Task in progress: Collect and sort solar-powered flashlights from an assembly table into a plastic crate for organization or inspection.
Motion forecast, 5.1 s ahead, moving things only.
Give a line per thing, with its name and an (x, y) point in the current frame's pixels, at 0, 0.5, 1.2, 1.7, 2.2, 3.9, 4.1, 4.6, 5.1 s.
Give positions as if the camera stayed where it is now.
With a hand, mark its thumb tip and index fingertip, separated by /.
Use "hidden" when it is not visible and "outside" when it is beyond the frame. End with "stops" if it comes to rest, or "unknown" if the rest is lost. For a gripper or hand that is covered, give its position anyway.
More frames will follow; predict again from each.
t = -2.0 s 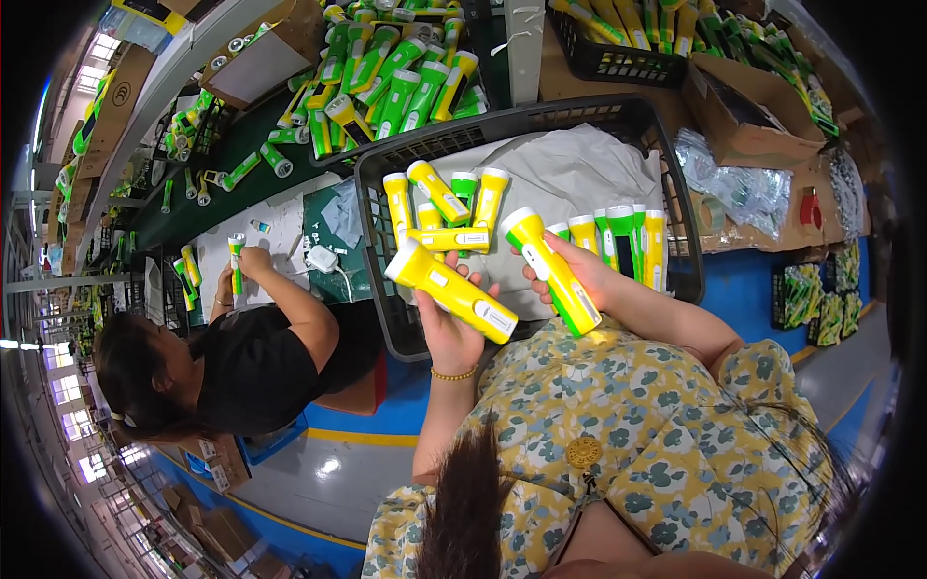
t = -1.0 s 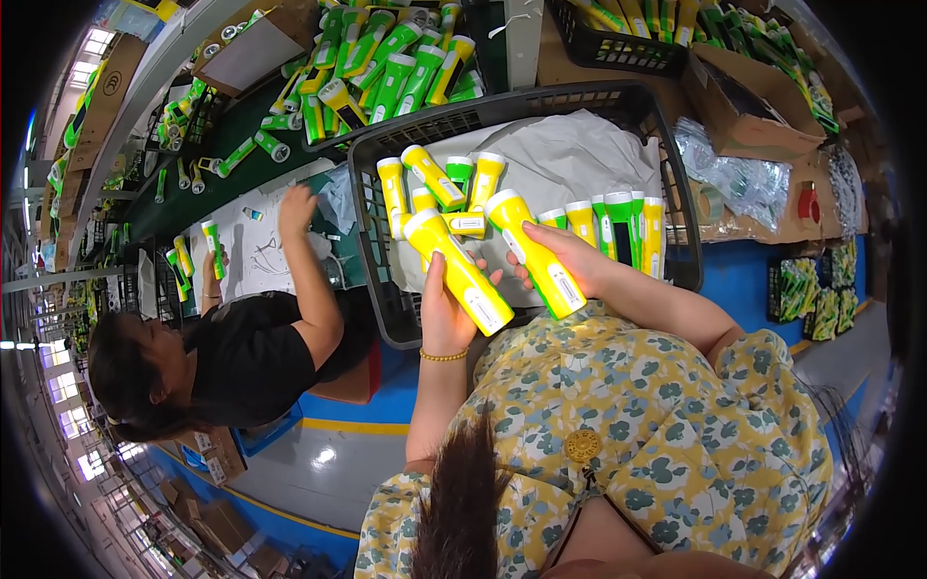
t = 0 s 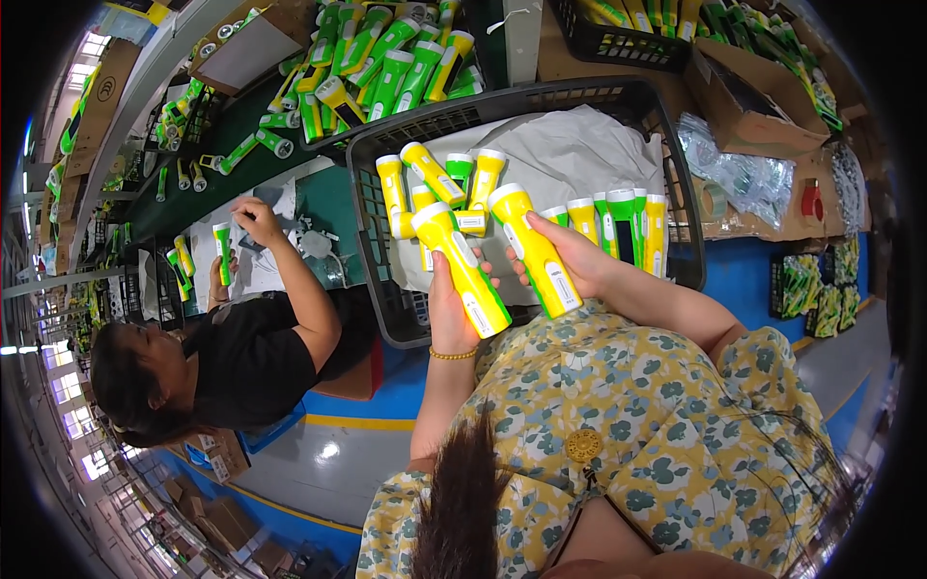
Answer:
yellow-green solar flashlight: (462, 269) (499, 274) (535, 267) (543, 269) (551, 257) (437, 260) (454, 266) (510, 241) (508, 261)
yellow-green solar flashlight: (535, 250) (532, 244) (531, 250) (545, 252) (562, 246) (679, 187) (657, 183) (584, 239) (582, 225)
left hand: (431, 257)/(461, 243) (417, 265)/(463, 240) (435, 257)/(476, 234) (451, 261)/(477, 238) (440, 262)/(474, 235) (444, 293)/(409, 243) (467, 285)/(428, 240) (502, 275)/(469, 237) (519, 242)/(496, 225)
right hand: (532, 215)/(507, 232) (526, 238)/(509, 221) (522, 230)/(506, 231) (539, 222)/(518, 230) (557, 205)/(523, 236) (693, 191)/(649, 144) (629, 201)/(621, 156) (572, 232)/(581, 187) (538, 231)/(527, 200)

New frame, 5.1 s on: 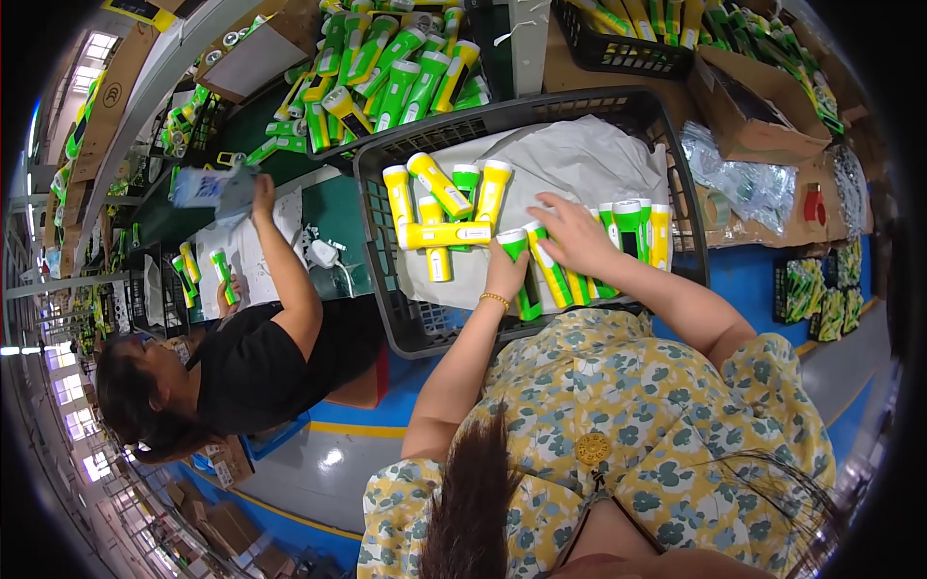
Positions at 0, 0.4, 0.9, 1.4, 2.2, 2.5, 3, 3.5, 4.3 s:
yellow-green solar flashlight: (445, 234) (439, 228) (500, 226) (540, 235) (542, 259) (553, 251) (561, 254) (564, 255) (553, 267)
yellow-green solar flashlight: (439, 185) (439, 185) (436, 183) (457, 219) (478, 259) (488, 260) (497, 265) (501, 266) (460, 275)
left hand: (527, 252)/(505, 235) (511, 281)/(504, 272) (455, 196)/(425, 196) (486, 265)/(466, 222) (450, 239)/(483, 229) (450, 243)/(487, 233) (454, 248)/(495, 242) (455, 248)/(498, 243) (418, 254)/(460, 237)
right hand: (547, 242)/(536, 211) (459, 248)/(441, 228) (506, 239)/(497, 224) (543, 207)/(521, 215) (532, 222)/(512, 223) (527, 221)/(507, 227) (535, 216)/(513, 229) (547, 220)/(522, 219) (547, 229)/(526, 227)

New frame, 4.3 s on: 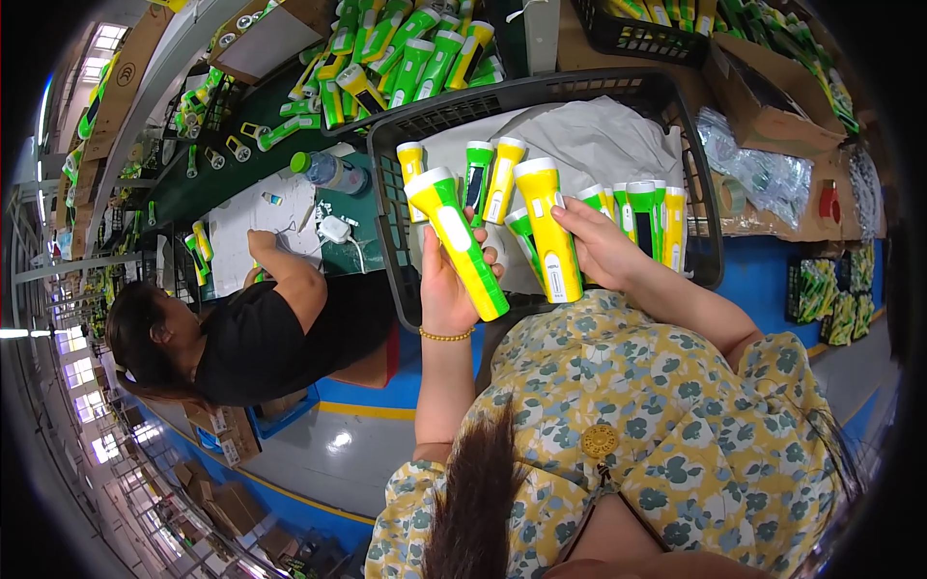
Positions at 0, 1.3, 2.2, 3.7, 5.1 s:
yellow-green solar flashlight: (549, 230) (557, 237) (594, 229) (662, 198) (583, 195)
yellow-green solar flashlight: (458, 243) (457, 251) (492, 262) (566, 195) (449, 158)
left hand: (425, 229)/(467, 213) (420, 233)/(465, 216) (464, 231)/(526, 240) (497, 229)/(521, 203) (415, 146)/(446, 135)
right hand: (557, 207)/(536, 205) (556, 213)/(541, 213) (601, 195)/(564, 195) (687, 199)/(648, 158) (579, 158)/(567, 168)

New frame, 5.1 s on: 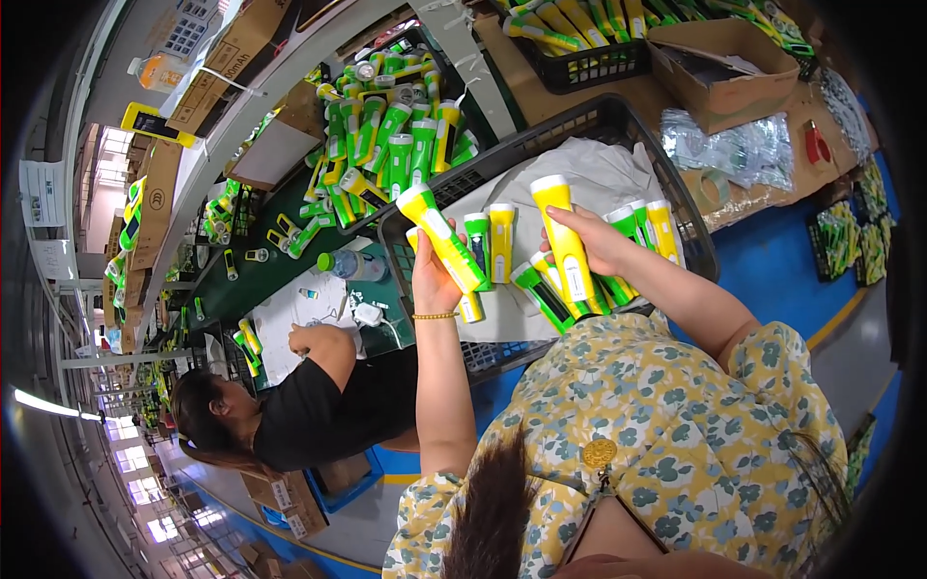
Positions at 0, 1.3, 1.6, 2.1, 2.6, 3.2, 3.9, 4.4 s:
yellow-green solar flashlight: (563, 239) (553, 252) (553, 255) (559, 261) (559, 266) (563, 268) stops
yellow-green solar flashlight: (443, 239) (479, 273) (477, 279) (474, 285) (471, 288) (473, 297) (473, 304) (351, 341)
left hand: (415, 233)/(439, 218) (451, 264)/(482, 243) (445, 273)/(479, 247) (447, 280)/(470, 258) (443, 282)/(469, 264) (434, 287)/(474, 265) (437, 291)/(475, 269) (315, 374)/(318, 307)
right hand: (550, 208)/(545, 219) (534, 240)/(538, 220) (539, 243)/(537, 229) (542, 249)/(539, 239) (544, 253)/(541, 246) (548, 251)/(542, 250) (549, 257)/(543, 255) (548, 260)/(543, 255)

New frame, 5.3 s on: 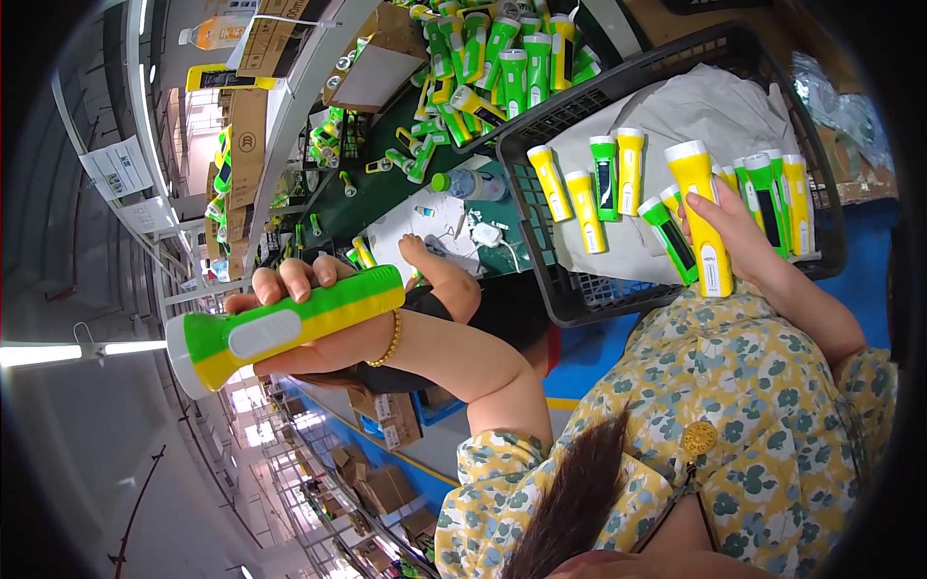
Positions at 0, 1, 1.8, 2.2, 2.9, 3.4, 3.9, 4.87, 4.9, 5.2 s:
yellow-green solar flashlight: (702, 219) (678, 205) (680, 207) (685, 205) (694, 209) (696, 207) (684, 210) (691, 210) stops
yellow-green solar flashlight: (284, 327) (618, 227) (631, 224) (628, 226) (624, 235) (633, 232) stops
left hand: (256, 377)/(224, 307) (581, 204)/(628, 189) (608, 217)/(633, 188) (606, 226)/(632, 193) (590, 219)/(630, 189) (600, 213)/(641, 198) (605, 225)/(637, 203) (641, 241)/(610, 198) (639, 239)/(610, 197) (636, 234)/(609, 196)
right hand: (689, 194)/(685, 191) (664, 196)/(658, 167) (681, 189)/(667, 179) (696, 189)/(675, 178) (705, 176)/(674, 191) (704, 174)/(678, 195) (699, 192)/(675, 189) (705, 183)/(671, 194) (705, 183)/(671, 193) (708, 179)/(672, 186)

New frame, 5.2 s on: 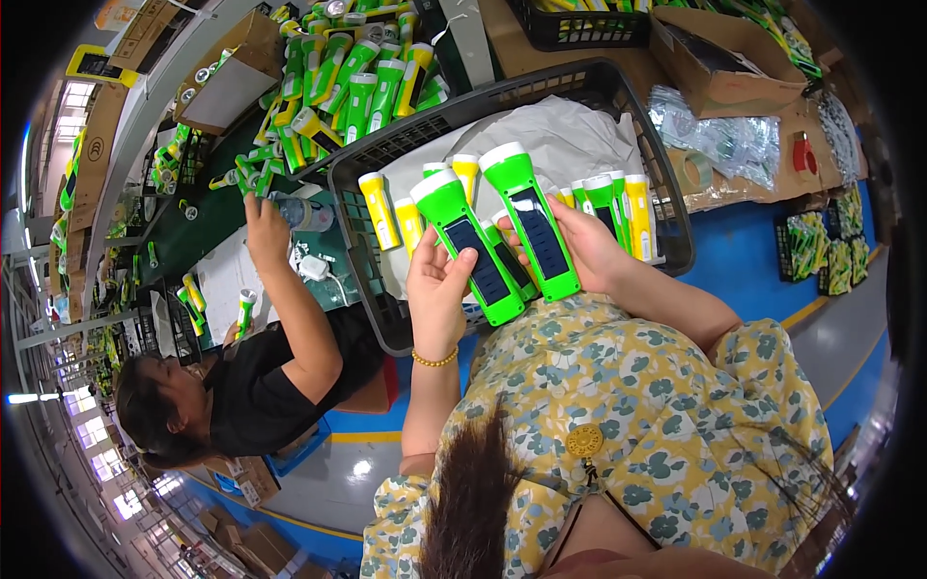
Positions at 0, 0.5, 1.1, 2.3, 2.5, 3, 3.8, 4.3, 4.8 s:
yellow-green solar flashlight: (532, 221) (541, 197) (603, 194) (591, 225) (654, 170) (619, 209) (612, 202) stops
yellow-green solar flashlight: (468, 248) (465, 252) (458, 260) (462, 279) (463, 272) (472, 255) (508, 274) stops
yellow-green solar flashlight: (411, 229) (411, 229) (411, 229) (411, 229) (411, 229) (411, 229) (416, 241) (406, 253) (374, 281)
yellow-green solar flashlight: (465, 178) (465, 178) (465, 178) (465, 178) (465, 178) (465, 178) (458, 199) (452, 197) (431, 187)
left hand: (473, 251)/(444, 217) (478, 253)/(460, 226) (491, 262)/(461, 228) (481, 273)/(459, 245) (482, 269)/(466, 247) (478, 240)/(471, 231) (422, 256)/(397, 250) (414, 257)/(411, 250) (365, 291)/(385, 257)
right hand: (549, 194)/(511, 203) (531, 222)/(532, 161) (589, 230)/(581, 168) (575, 248)/(567, 205) (632, 194)/(640, 145) (609, 210)/(621, 168) (464, 203)/(473, 156) (447, 193)/(473, 154) (431, 175)/(430, 184)

